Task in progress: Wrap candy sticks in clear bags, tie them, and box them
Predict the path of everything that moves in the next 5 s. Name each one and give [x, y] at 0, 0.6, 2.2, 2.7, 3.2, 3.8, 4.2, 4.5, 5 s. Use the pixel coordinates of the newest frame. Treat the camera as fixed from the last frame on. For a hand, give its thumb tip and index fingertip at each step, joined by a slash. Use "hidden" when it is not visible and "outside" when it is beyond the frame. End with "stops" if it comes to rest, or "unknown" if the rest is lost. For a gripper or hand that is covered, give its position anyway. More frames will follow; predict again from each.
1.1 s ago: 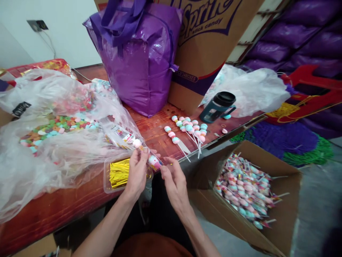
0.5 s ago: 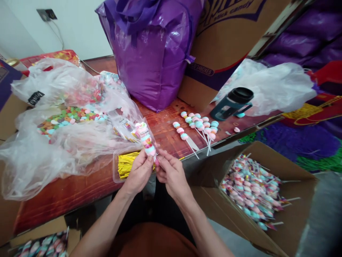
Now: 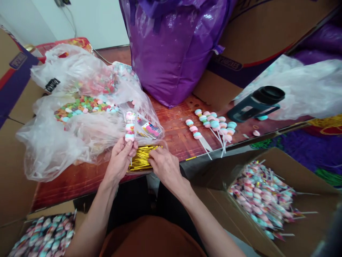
bagged pastel candy stick: [130, 129] [127, 125] [147, 129] [159, 132] [165, 131] [176, 136] [176, 136] [174, 135] [174, 132]
gold twist tie: hidden [149, 144] [146, 146] [150, 145] [152, 144] [167, 154] [167, 156] [166, 158] [172, 157]
left hand: [136, 141]/[132, 144] [130, 139]/[128, 143] [142, 141]/[141, 140] unknown
right hand: [151, 158]/[150, 160] [153, 153]/[149, 154] [154, 149]/[149, 153] [154, 149]/[155, 156] [159, 149]/[157, 152] [169, 154]/[168, 158] [171, 154]/[169, 157] [170, 151]/[172, 161] [175, 156]/[166, 153]

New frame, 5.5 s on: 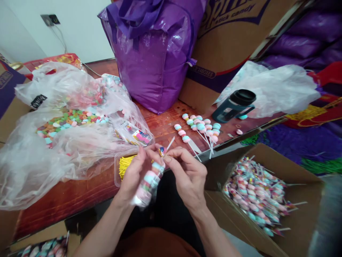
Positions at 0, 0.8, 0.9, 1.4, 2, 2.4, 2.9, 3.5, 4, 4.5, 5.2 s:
bagged pastel candy stick: [150, 183] [151, 141] [153, 141] [173, 149] hidden hidden hidden hidden hidden hidden hidden
pastel marshmallow candy stick: [182, 133] [182, 133] [182, 133] [182, 133] [182, 133] [182, 133] [182, 133] [182, 133] [182, 133] [182, 133] [189, 144]
clear printed candy bag: hidden hidden hidden hidden [136, 132] [134, 130] [159, 147] [171, 146] [172, 154] [170, 148] [157, 140]
gold twist tie: [162, 152] [164, 163] [165, 163] [185, 173] hidden hidden hidden hidden hidden hidden hidden
left hand: [148, 144]/[160, 162] [167, 156]/[166, 156] [168, 157]/[167, 160] [182, 168]/[181, 174] [137, 132]/[137, 132] [131, 129]/[131, 130] [159, 146]/[157, 149] [167, 148]/[164, 147] [168, 148]/[162, 153] [164, 141]/[158, 147] [149, 134]/[146, 139]
right hand: [167, 157]/[165, 163] [167, 166]/[161, 161] [167, 169]/[161, 166] [191, 177]/[183, 177] [209, 171]/[207, 169] [178, 167]/[175, 164] [169, 149]/[166, 152] [181, 154]/[180, 163] [190, 154]/[189, 167] [190, 145]/[192, 160] [203, 160]/[199, 160]

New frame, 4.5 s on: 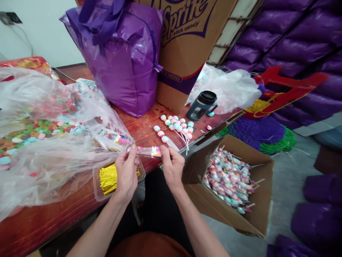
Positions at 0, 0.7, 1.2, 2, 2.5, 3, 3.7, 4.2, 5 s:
pastel marshmallow candy stick: [161, 134] [164, 145] [155, 158] [148, 159] [145, 156] [142, 152] [83, 152] [95, 149] [137, 150]
clear printed candy bag: [145, 151] [133, 145] [136, 150] [135, 151] [140, 152] [142, 152] [79, 153] [91, 150] [136, 150]
left hand: [137, 145]/[134, 151] [124, 140]/[123, 145] [131, 144]/[130, 144] [125, 143]/[127, 144] [143, 149]/[143, 150] [146, 154]/[148, 154] [91, 166]/[96, 162] [98, 165]/[99, 164] [129, 167]/[128, 166]
right hand: [164, 146]/[167, 159] [176, 158]/[173, 159] [173, 168]/[169, 171] [164, 170]/[161, 175] [159, 167]/[156, 173] unknown

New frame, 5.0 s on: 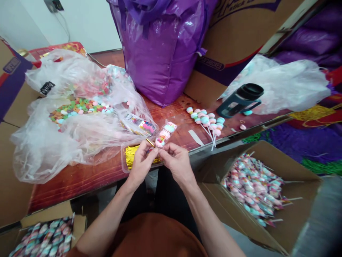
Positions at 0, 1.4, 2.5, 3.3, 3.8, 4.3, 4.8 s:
pastel marshmallow candy stick: [166, 134] [179, 133] [269, 171] hidden hidden hidden hidden
clear printed candy bag: [166, 134] [179, 133] [269, 171] hidden hidden hidden hidden
clear printed candy bag: hidden hidden hidden [151, 128] [177, 137] [180, 135] [167, 127]
gold twist tie: [152, 144] [176, 151] hidden hidden hidden hidden hidden
left hand: [159, 148]/[155, 148] [180, 150]/[171, 153] [208, 158]/[210, 158] [157, 130]/[156, 134] [185, 138]/[178, 140] [180, 130]/[171, 136] [162, 121]/[155, 125]
right hand: [156, 149]/[161, 154] [178, 153]/[169, 153] [244, 184]/[239, 185] [170, 146]/[173, 141] [191, 142]/[189, 149] [195, 136]/[197, 153] [216, 126]/[209, 128]

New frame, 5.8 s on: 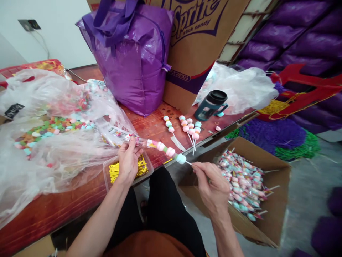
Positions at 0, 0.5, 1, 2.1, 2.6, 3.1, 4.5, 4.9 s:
pink, green and blue candy stick: [170, 152] [167, 155] [170, 153] [158, 154] [148, 148] [115, 146] [133, 143] [139, 141]
clear printed candy bag: [141, 142] [140, 142] [139, 142] [145, 145] [148, 148] [115, 144] [135, 142] [140, 140]
gold twist tie: hidden hidden hidden hidden hidden hidden [124, 153] [137, 157]
left hand: [137, 136]/[134, 141] [136, 136]/[132, 140] [137, 135]/[134, 141] [146, 139]/[144, 142] [153, 145]/[153, 147] [125, 156]/[129, 154] [130, 155]/[129, 155] [136, 151]/[131, 158]
right hand: [195, 167]/[190, 167] [189, 168]/[186, 169] [192, 167]/[189, 166] [178, 169]/[174, 172] [161, 162]/[168, 156] [134, 162]/[133, 169] [134, 157]/[130, 160] [140, 158]/[141, 162]

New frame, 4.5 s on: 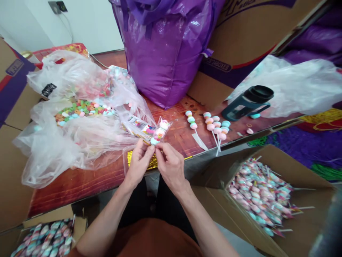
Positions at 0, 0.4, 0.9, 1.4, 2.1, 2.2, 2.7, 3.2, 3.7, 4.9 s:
pink, green and blue candy stick: [159, 133] [166, 132] [191, 142] [182, 135] [185, 148] [190, 175] [203, 140] hidden hidden hidden
clear printed candy bag: [160, 133] [166, 132] [191, 142] [182, 134] [185, 148] [190, 175] [203, 140] hidden hidden hidden
clear printed candy bag: hidden hidden hidden hidden hidden hidden hidden hidden [143, 125] [183, 142]
gold twist tie: [148, 143] [161, 149] [176, 156] [180, 154] [197, 155] [205, 150] [205, 169] hidden hidden hidden
left hand: [155, 146]/[153, 145] [163, 142]/[154, 148] [178, 150]/[176, 153] [184, 151]/[174, 152] [188, 139]/[197, 153] [189, 141]/[198, 161] [219, 163]/[211, 167] [142, 124]/[140, 124] [141, 124]/[140, 124] [182, 134]/[175, 139]
right hand: [157, 148]/[153, 151] [163, 150]/[163, 154] [179, 153]/[178, 155] [188, 156]/[181, 153] [197, 155]/[194, 161] [205, 155]/[202, 160] [201, 171]/[193, 171] [252, 176]/[252, 179] [205, 159]/[204, 155] [198, 141]/[194, 157]

